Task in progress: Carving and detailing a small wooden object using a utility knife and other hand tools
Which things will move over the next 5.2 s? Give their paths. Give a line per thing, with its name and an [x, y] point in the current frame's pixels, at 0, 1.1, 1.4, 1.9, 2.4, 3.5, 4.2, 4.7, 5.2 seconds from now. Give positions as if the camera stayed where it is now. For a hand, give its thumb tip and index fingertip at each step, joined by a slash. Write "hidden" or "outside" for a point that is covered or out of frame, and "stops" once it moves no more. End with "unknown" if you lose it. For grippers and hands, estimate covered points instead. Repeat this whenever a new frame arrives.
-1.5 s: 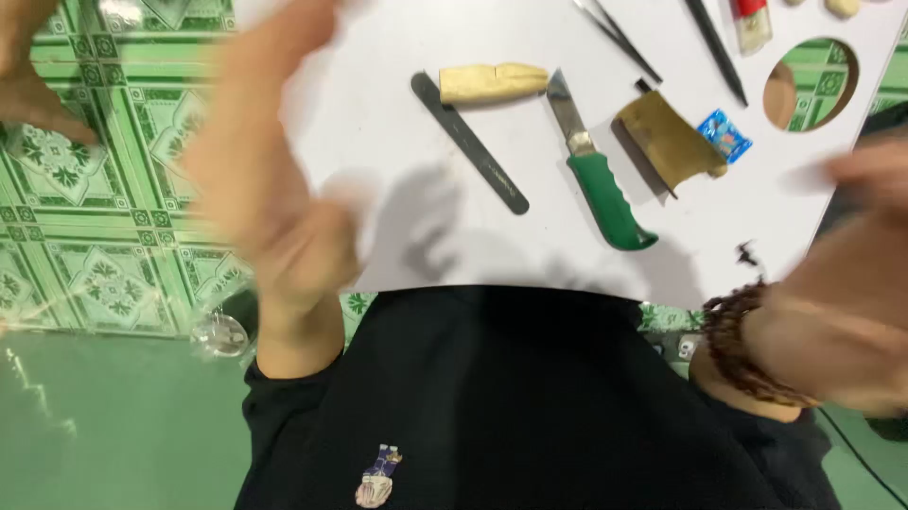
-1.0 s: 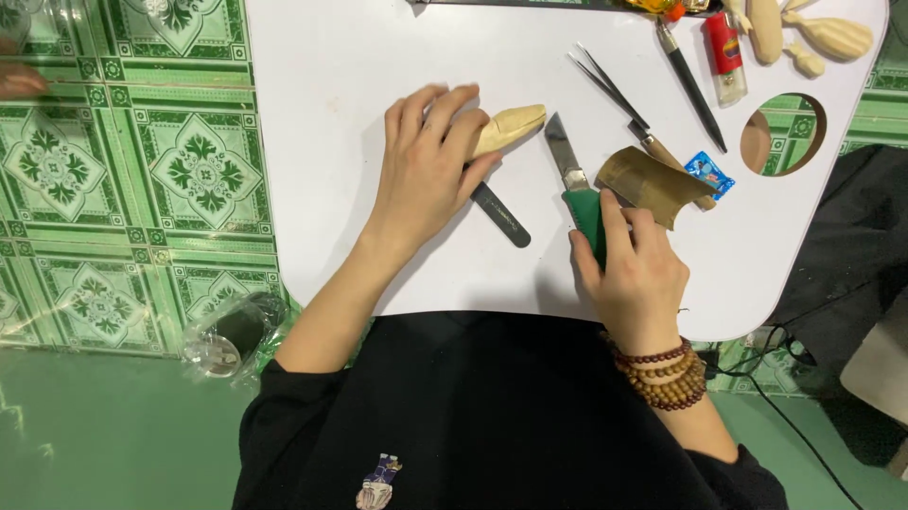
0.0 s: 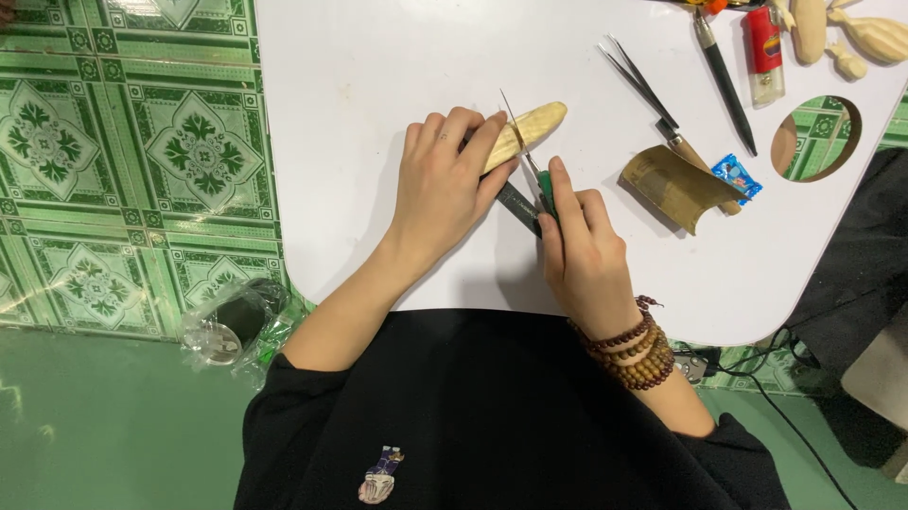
pale carved wooden piece: [519, 135] [522, 134] [509, 125] [532, 184] [501, 190] [531, 145] [534, 152] stops
green-handled utility knife: [545, 187] [554, 200] [618, 216] [602, 242] [613, 244] [606, 214] [597, 215] [602, 223] [621, 244]
left hand: [516, 159]/[503, 117] [517, 154]/[500, 119] [508, 154]/[497, 130] [533, 209]/[549, 175] [502, 196]/[507, 173] [514, 134]/[541, 128] [530, 163]/[542, 129] [528, 162]/[543, 133] [527, 164]/[547, 138]
right hand: [547, 214]/[554, 162] [556, 224]/[566, 172] [621, 240]/[604, 220] [600, 263]/[621, 193] [619, 253]/[615, 207] [618, 235]/[615, 184] [612, 243]/[604, 192] [620, 247]/[606, 207] [627, 267]/[630, 225]

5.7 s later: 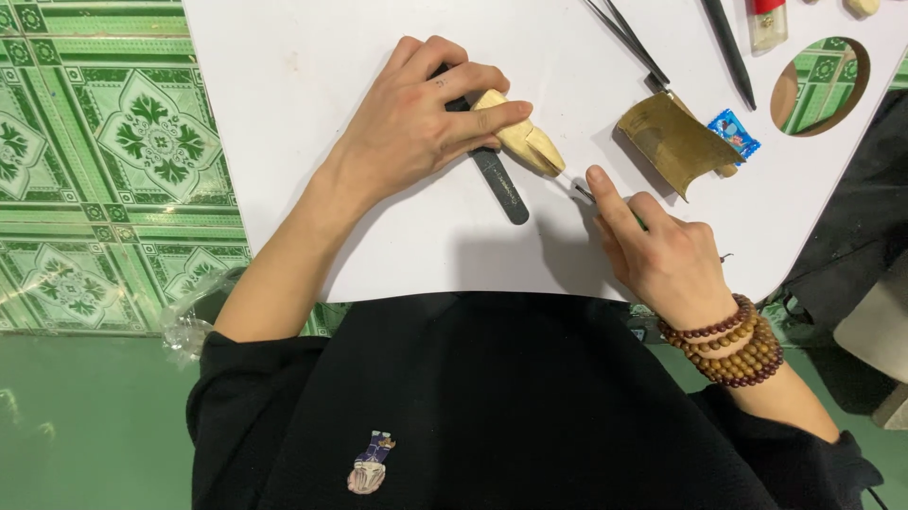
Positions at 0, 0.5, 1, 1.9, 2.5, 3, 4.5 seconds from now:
green-handled utility knife: [596, 201] [596, 201] [596, 205] [608, 226] [605, 208] [595, 208] [598, 212]
dark gray nail file: [485, 157] [485, 157] [463, 169] [453, 167] stops
right hand: [601, 218]/[598, 173] [602, 213]/[592, 167] [606, 219]/[596, 176] [608, 243]/[612, 196] [605, 225]/[607, 172] [594, 224]/[596, 174] [600, 230]/[604, 189]

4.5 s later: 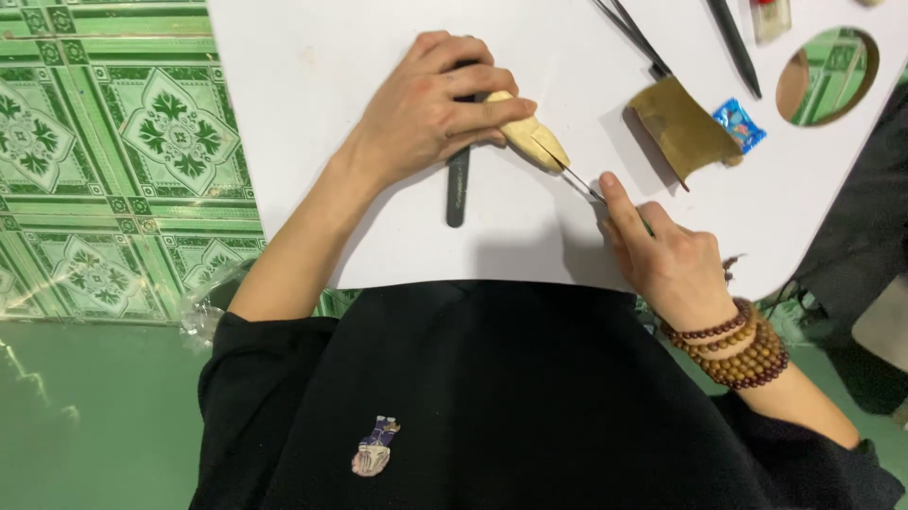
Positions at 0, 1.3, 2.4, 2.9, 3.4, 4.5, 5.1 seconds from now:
pale carved wooden piece: [525, 133] [528, 133] [522, 146] [508, 155] [504, 153] [507, 158] [505, 162]
green-handled utility knife: [604, 203] [601, 204] [624, 203] [616, 212] [629, 218] [592, 207] [588, 205]
dark gray nail file: [460, 153] [452, 158] [453, 134] [444, 131] [444, 131] [441, 132] [438, 159]
left hand: [512, 142]/[529, 106] [516, 137]/[532, 107] [515, 163]/[529, 118] [507, 160]/[507, 129] [503, 160]/[505, 125] [506, 160]/[508, 132] [494, 141]/[489, 142]
right hand: [606, 221]/[610, 179] [604, 220]/[605, 178] [614, 212]/[645, 212] [614, 236]/[608, 195] [598, 237]/[651, 222] [579, 225]/[590, 196] [557, 220]/[596, 209]

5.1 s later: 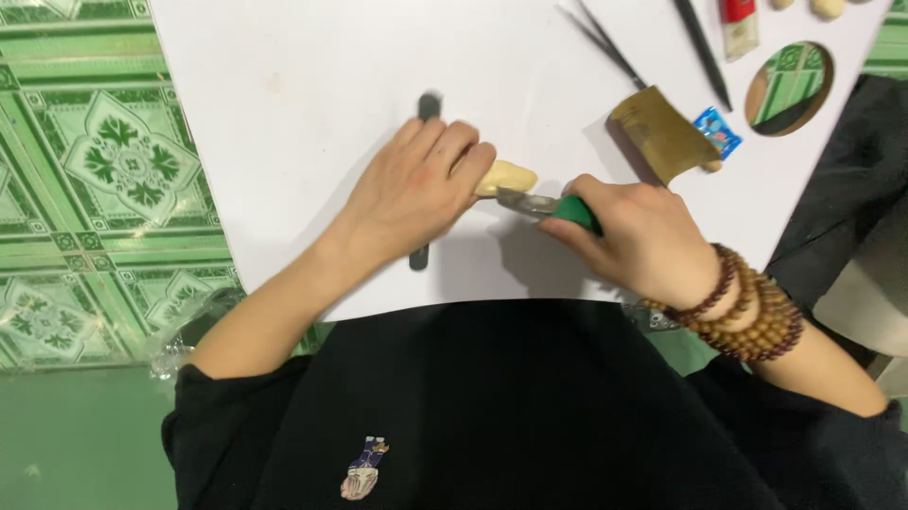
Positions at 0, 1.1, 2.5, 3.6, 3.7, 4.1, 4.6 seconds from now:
pale carved wooden piece: [491, 177] [476, 128] [481, 132] [485, 144] [485, 142] [481, 147] [463, 139]
green-handled utility knife: [573, 213] [539, 181] [556, 183] [557, 187] [557, 187] [561, 193] [592, 189]
dark gray nail file: [424, 180] [424, 208] [424, 215] [424, 215] [424, 215] [424, 215] [424, 227]
left hand: [479, 157]/[473, 158] [516, 180]/[452, 124] [525, 181]/[459, 124] [515, 185]/[461, 135] [518, 187]/[460, 135] [522, 188]/[450, 152] [522, 198]/[440, 142]
right hand: [545, 230]/[581, 216] [517, 195]/[565, 185] [532, 198]/[574, 180] [528, 201]/[570, 178] [529, 201]/[571, 180] [535, 202]/[574, 179] [564, 201]/[594, 172]

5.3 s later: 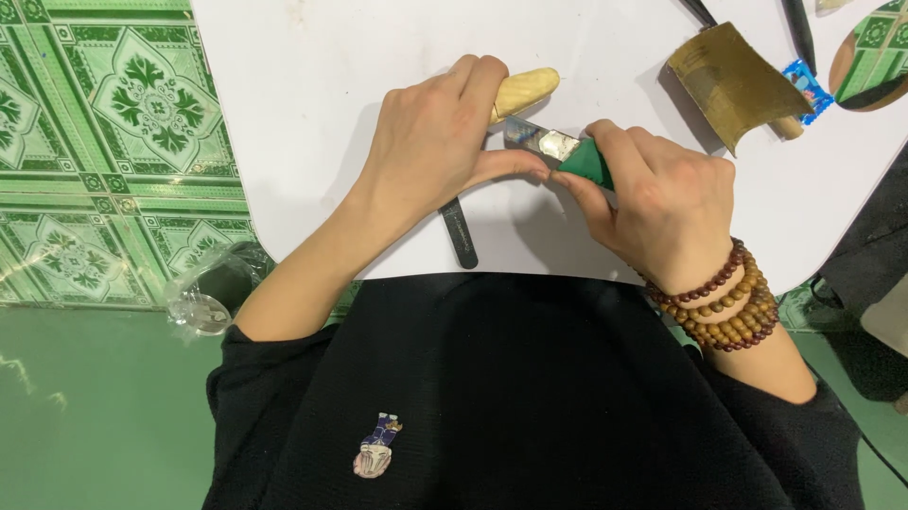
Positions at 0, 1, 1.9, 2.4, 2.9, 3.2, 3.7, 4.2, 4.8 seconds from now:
pale carved wooden piece: [511, 95] [514, 97] [519, 101] [522, 109] [515, 110] [527, 117] [521, 113] [523, 108] [506, 108]
green-handled utility knife: [585, 159] [588, 158] [598, 155] [601, 164] [694, 203] [667, 194] [616, 166] [606, 158] [631, 139]
dark gray nail file: [444, 188] [445, 212] stops
left hand: [552, 175]/[488, 93] [561, 161]/[480, 104] [550, 151]/[490, 103] [555, 164]/[490, 115] [540, 143]/[507, 87] [547, 145]/[534, 105] [537, 172]/[525, 106] [546, 161]/[521, 87] [545, 130]/[488, 102]
right hand: [552, 172]/[595, 139] [550, 166]/[604, 137] [566, 165]/[610, 123] [568, 179]/[613, 137] [655, 218]/[716, 141] [629, 208]/[662, 154] [581, 180]/[625, 122] [573, 172]/[625, 114] [597, 157]/[652, 83]

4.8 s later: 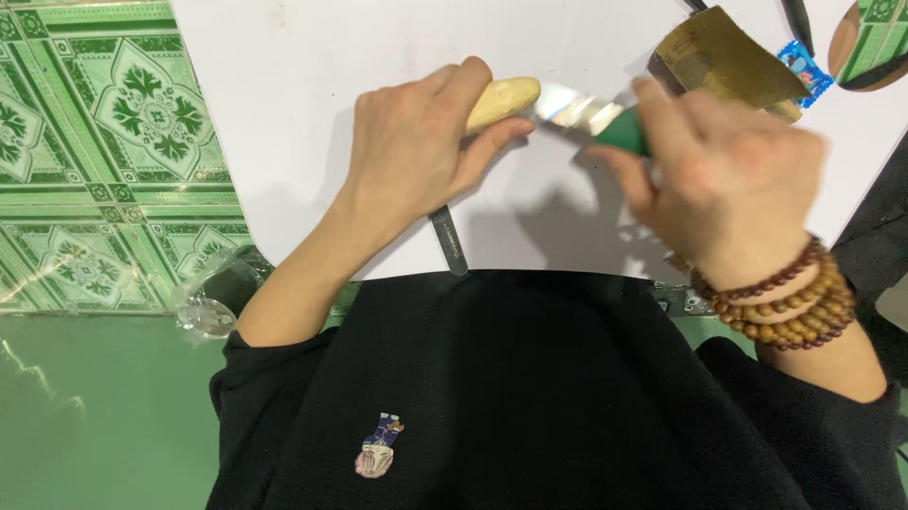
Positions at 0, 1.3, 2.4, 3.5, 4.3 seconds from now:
green-handled utility knife: [621, 129] [595, 133] [624, 115] [590, 132] [589, 134]
left hand: [532, 124]/[474, 98] [547, 182]/[496, 99] [536, 125]/[462, 104] [498, 46]/[474, 49] [514, 42]/[485, 50]
right hand: [587, 150]/[642, 71] [582, 156]/[653, 132] [590, 142]/[660, 97] [592, 127]/[571, 79] [658, 136]/[583, 89]

